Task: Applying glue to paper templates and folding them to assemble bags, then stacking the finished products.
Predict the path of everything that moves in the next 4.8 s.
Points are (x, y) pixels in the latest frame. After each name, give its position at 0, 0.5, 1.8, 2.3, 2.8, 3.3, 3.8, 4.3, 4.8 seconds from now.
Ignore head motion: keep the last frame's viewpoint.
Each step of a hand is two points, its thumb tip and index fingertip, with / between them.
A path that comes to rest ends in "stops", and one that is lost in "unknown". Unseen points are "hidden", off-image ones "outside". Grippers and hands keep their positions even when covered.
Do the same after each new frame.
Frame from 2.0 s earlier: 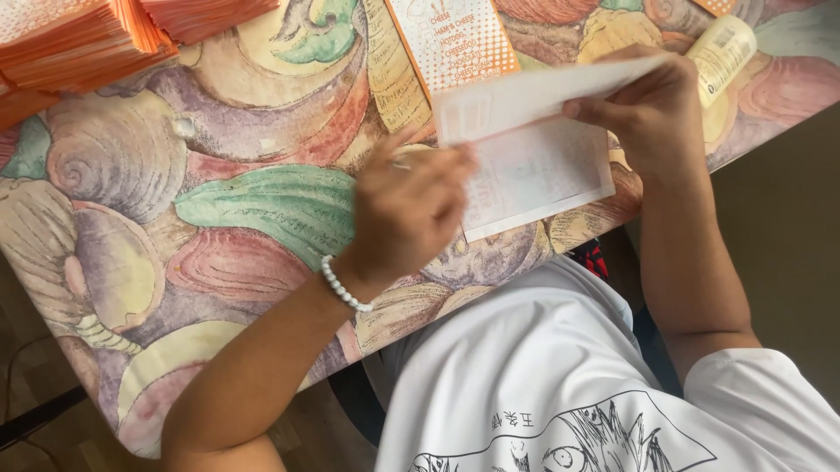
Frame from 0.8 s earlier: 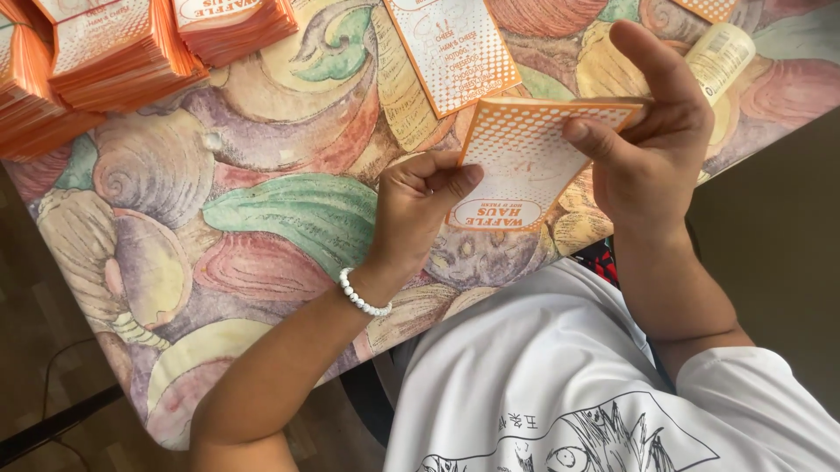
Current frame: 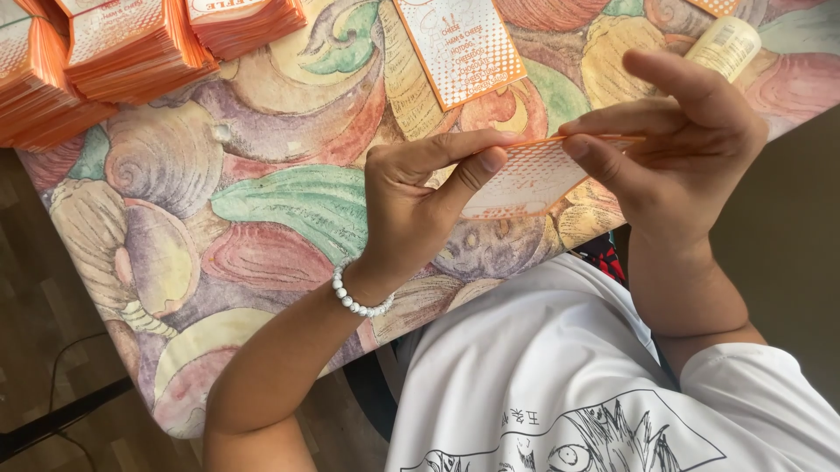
orange and white Waffle Haus paper bag: (535, 173) (525, 145) (524, 131) (530, 129) (540, 159) (528, 165) (538, 154) (537, 153) (578, 147)
left hand: (501, 155)/(509, 137) (457, 134)/(464, 112) (438, 117)/(440, 115) (436, 117)/(445, 113) (486, 222)/(487, 166) (477, 225)/(475, 166) (470, 210)/(468, 163) (477, 211)/(473, 171) (518, 270)/(522, 222)
right hand: (562, 139)/(626, 57) (556, 171)/(566, 76) (600, 98)/(688, 4) (606, 80)/(686, 1) (568, 102)/(562, 83) (559, 125)/(541, 116) (496, 162)/(488, 151) (608, 203)/(640, 150) (622, 182)/(639, 155)

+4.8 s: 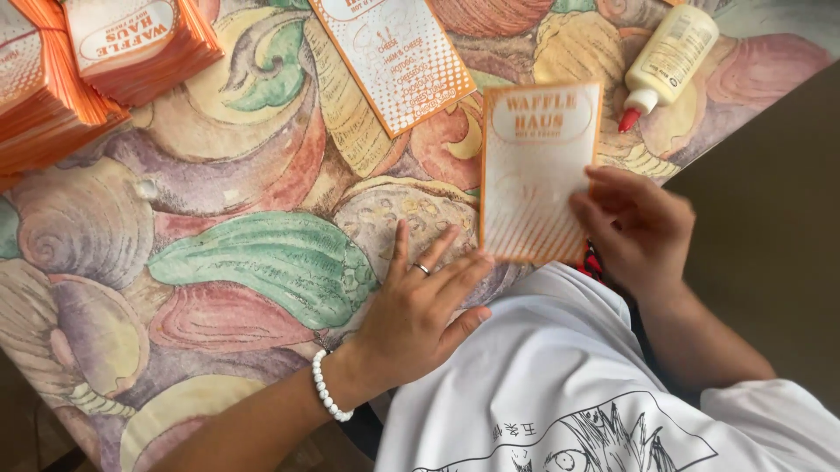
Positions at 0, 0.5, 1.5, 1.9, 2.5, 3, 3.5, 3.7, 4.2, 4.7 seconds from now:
orange and white Waffle Haus paper bag: (391, 55) (391, 55) (369, 113) (410, 125) (403, 134) (406, 139) (407, 139) (410, 141) (410, 147) (410, 149)
glue bottle with red nozzle: (669, 60) (669, 60) (669, 60) (669, 60) (673, 55) (505, 198) (464, 211) (514, 155) (485, 189) (456, 221)
left hand: (489, 311)/(488, 257) (424, 228)/(408, 168) (398, 218)/(398, 154) (411, 243)/(427, 204) (403, 228)/(411, 185) (408, 228)/(419, 185) stops

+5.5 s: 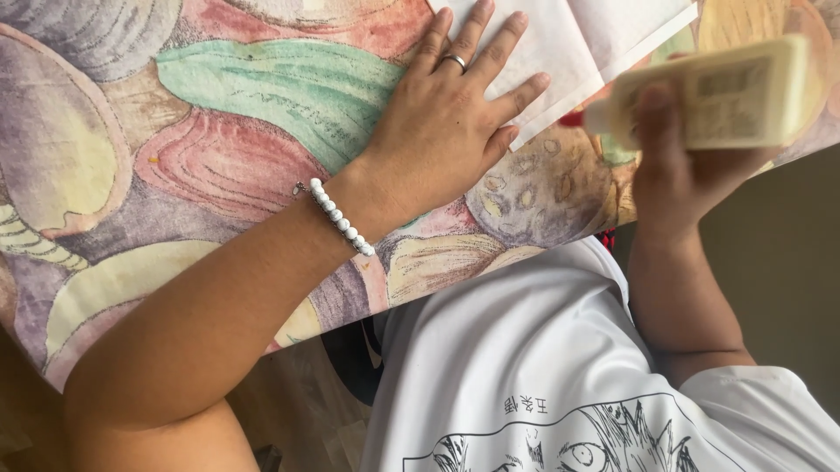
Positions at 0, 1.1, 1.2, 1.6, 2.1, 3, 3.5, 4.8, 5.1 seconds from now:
orange and white Waffle Haus paper bag: (562, 29) (568, 31) (570, 32) (550, 32) (529, 9) (522, 27) (521, 39) (517, 31) (517, 30)
glue bottle with red nozzle: (698, 100) (717, 67) (754, 51) (800, 44) outside (688, 107) (676, 113) (684, 89) (758, 42)
left hand: (518, 129)/(547, 78) (517, 127)/(552, 76) (517, 128)/(551, 76) (540, 156)/(552, 93) (582, 116)/(588, 41) (501, 150)/(544, 78) (500, 153)/(532, 88) stops
right hand: (659, 80)/(745, 45) (682, 48)/(710, 48) (713, 28)/(751, 37) (805, 12)/(791, 28) (822, 22)/(787, 32) (614, 113)/(656, 77) (608, 104)/(641, 93) (631, 80)/(677, 62) (705, 25)/(743, 36)

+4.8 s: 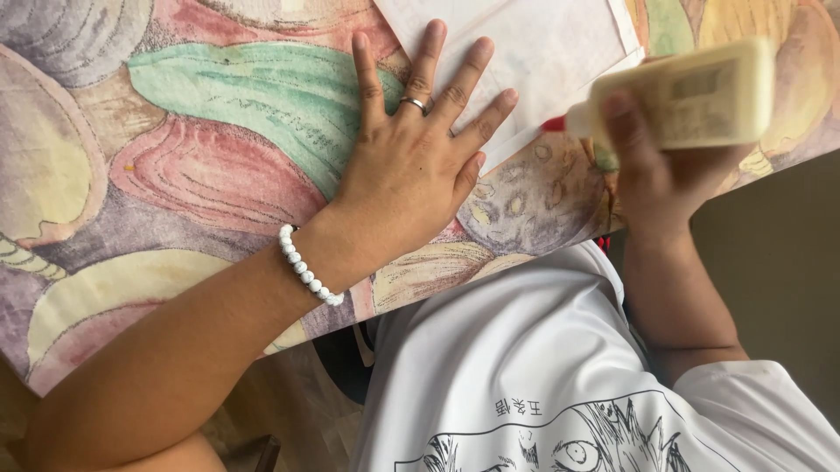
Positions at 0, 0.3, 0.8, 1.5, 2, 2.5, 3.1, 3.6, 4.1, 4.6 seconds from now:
orange and white Waffle Haus paper bag: (505, 33) (505, 32) (501, 28) (500, 25) (500, 22) (530, 30) (561, 17) (598, 28) outside outside
glue bottle with red nozzle: (676, 98) (754, 51) (771, 45) (762, 59) (796, 33) (762, 1) (723, 51) stops
left hand: (488, 160)/(520, 93) (488, 162)/(520, 94) (487, 161)/(520, 94) (488, 161)/(520, 92) (487, 160)/(519, 92) (484, 161)/(526, 128) (475, 131)/(507, 96) outside outside outside
right hand: (623, 86)/(672, 67) (702, 29)/(741, 41) (724, 18)/(757, 27) (727, 30)/(784, 36) (789, 2)/(798, 8) outside outside outside outside outside

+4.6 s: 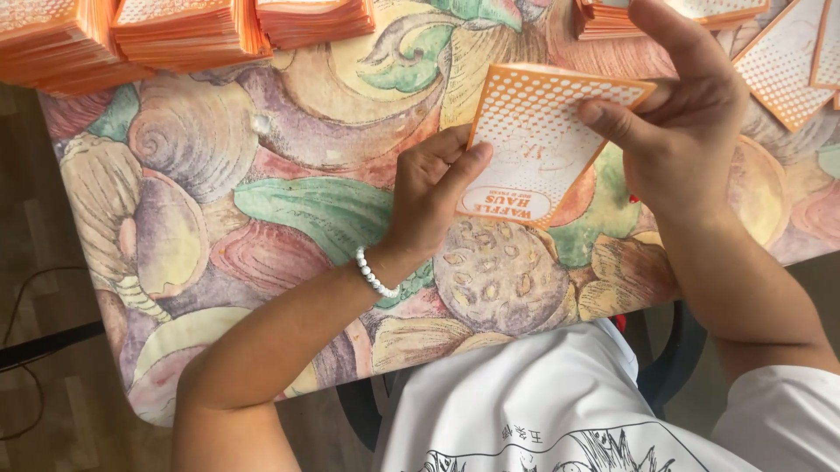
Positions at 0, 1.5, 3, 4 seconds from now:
orange and white Waffle Haus paper bag: (545, 144) (568, 161) (576, 149) (549, 161)
left hand: (486, 147)/(490, 144) (527, 142)/(529, 122) (487, 120)/(490, 128) (497, 221)/(499, 159)
right hand: (582, 109)/(645, 12) (596, 117)/(606, 115) (653, 125)/(689, 61) (576, 90)/(570, 74)

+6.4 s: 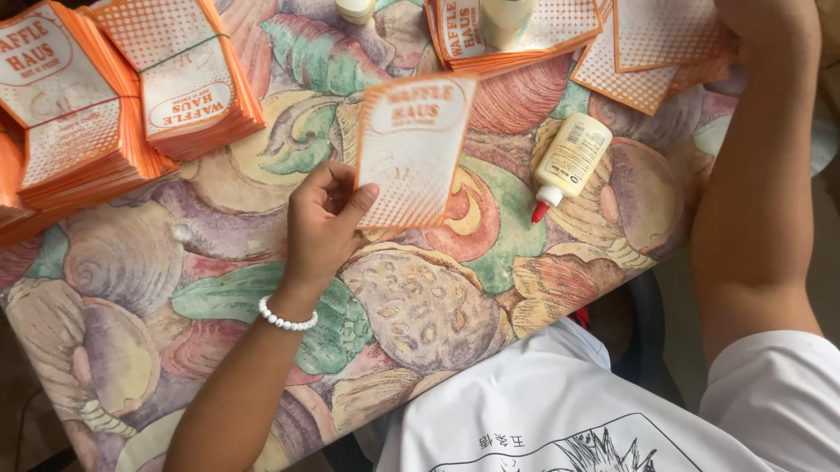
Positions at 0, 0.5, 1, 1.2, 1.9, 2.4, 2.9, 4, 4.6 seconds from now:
orange and white Waffle Haus paper bag: (409, 153) (349, 122) (248, 105) (273, 128) (317, 132) (322, 115) (305, 114) (316, 185) (325, 187)
bunch of orange and white paper bags: hidden hidden (327, 126) (301, 137) (301, 131) (310, 122) (294, 125) (337, 171) (344, 176)
left hand: (377, 186)/(366, 185) (345, 155)/(337, 146) (255, 137)/(246, 134) (291, 146)/(216, 99) (311, 147)/(255, 112) (318, 137)/(304, 112) (312, 136)/(308, 125) (323, 221)/(324, 209) (325, 221)/(324, 214)

